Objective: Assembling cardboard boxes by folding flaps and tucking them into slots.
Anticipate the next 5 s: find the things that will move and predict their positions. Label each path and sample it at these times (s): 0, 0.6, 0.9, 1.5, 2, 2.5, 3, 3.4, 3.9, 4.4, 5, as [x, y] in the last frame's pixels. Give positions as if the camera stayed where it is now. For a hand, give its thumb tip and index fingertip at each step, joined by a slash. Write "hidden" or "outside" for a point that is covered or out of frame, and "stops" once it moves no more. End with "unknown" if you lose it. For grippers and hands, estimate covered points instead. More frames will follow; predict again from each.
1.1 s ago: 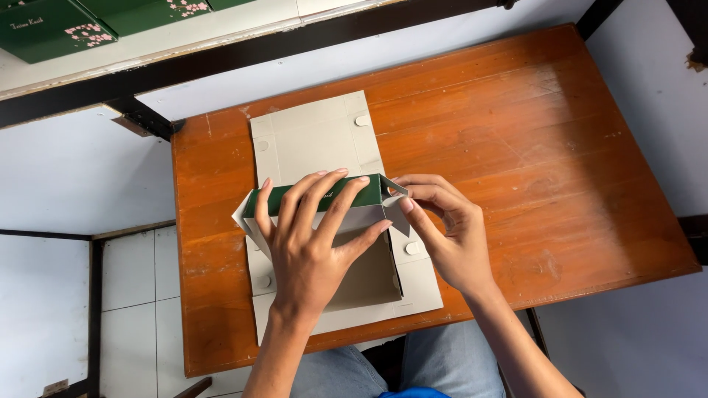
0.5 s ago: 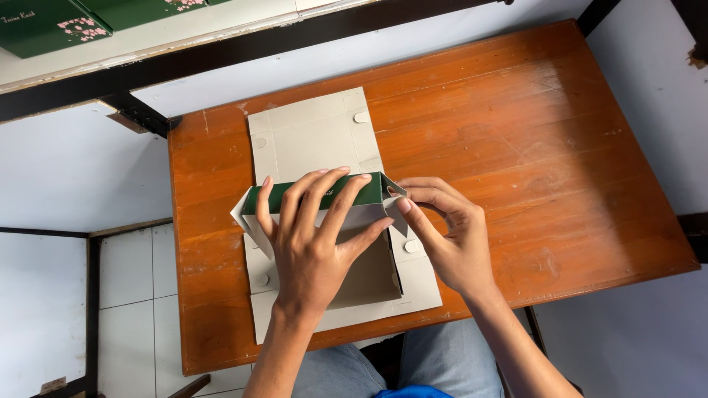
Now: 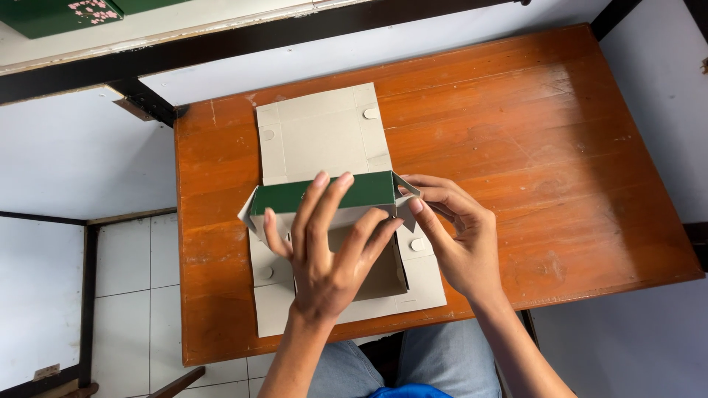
green printed cardboard box: [332, 229] [337, 232] [335, 233] [336, 230] [327, 229] [337, 235] [318, 250] [301, 253] [292, 256] [296, 253] [322, 245]
left hand: [399, 212]/[380, 218] [382, 212]/[386, 213] [383, 214]/[383, 214] [384, 209]/[383, 215] [384, 210]/[385, 207] [271, 248]/[229, 228] [274, 255]/[251, 236] [238, 251]/[237, 235] [240, 250]/[239, 241] [239, 254]/[235, 246] [262, 247]/[244, 244]
right hand: [411, 203]/[401, 200] [411, 208]/[400, 207] [409, 211]/[402, 212] [404, 220]/[414, 205] [398, 223]/[396, 202] [408, 200]/[410, 215] [273, 265]/[288, 240] [273, 244]/[272, 238] [273, 246]/[275, 237] [283, 237]/[286, 228] [316, 225]/[314, 221]

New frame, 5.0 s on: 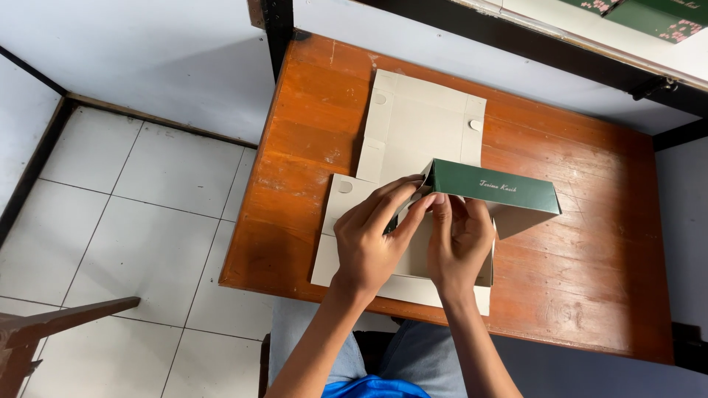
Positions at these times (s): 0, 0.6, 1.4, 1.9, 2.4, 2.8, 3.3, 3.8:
green printed cardboard box: [470, 218] [475, 220] [486, 239] [470, 230] [471, 228] [466, 224] [463, 238] [455, 238]
left hand: [431, 197]/[419, 186] [422, 192]/[422, 202] [424, 214]/[440, 178] [422, 204]/[438, 166] [426, 199]/[434, 169] [414, 198]/[428, 168] [400, 220]/[430, 191] [425, 288]/[423, 204]
right hand: [444, 200]/[440, 195] [443, 210]/[430, 204] [536, 239]/[582, 214] [518, 234]/[507, 224] [509, 227]/[509, 216] [504, 223]/[504, 206] [501, 238]/[497, 206] [495, 276]/[493, 225]

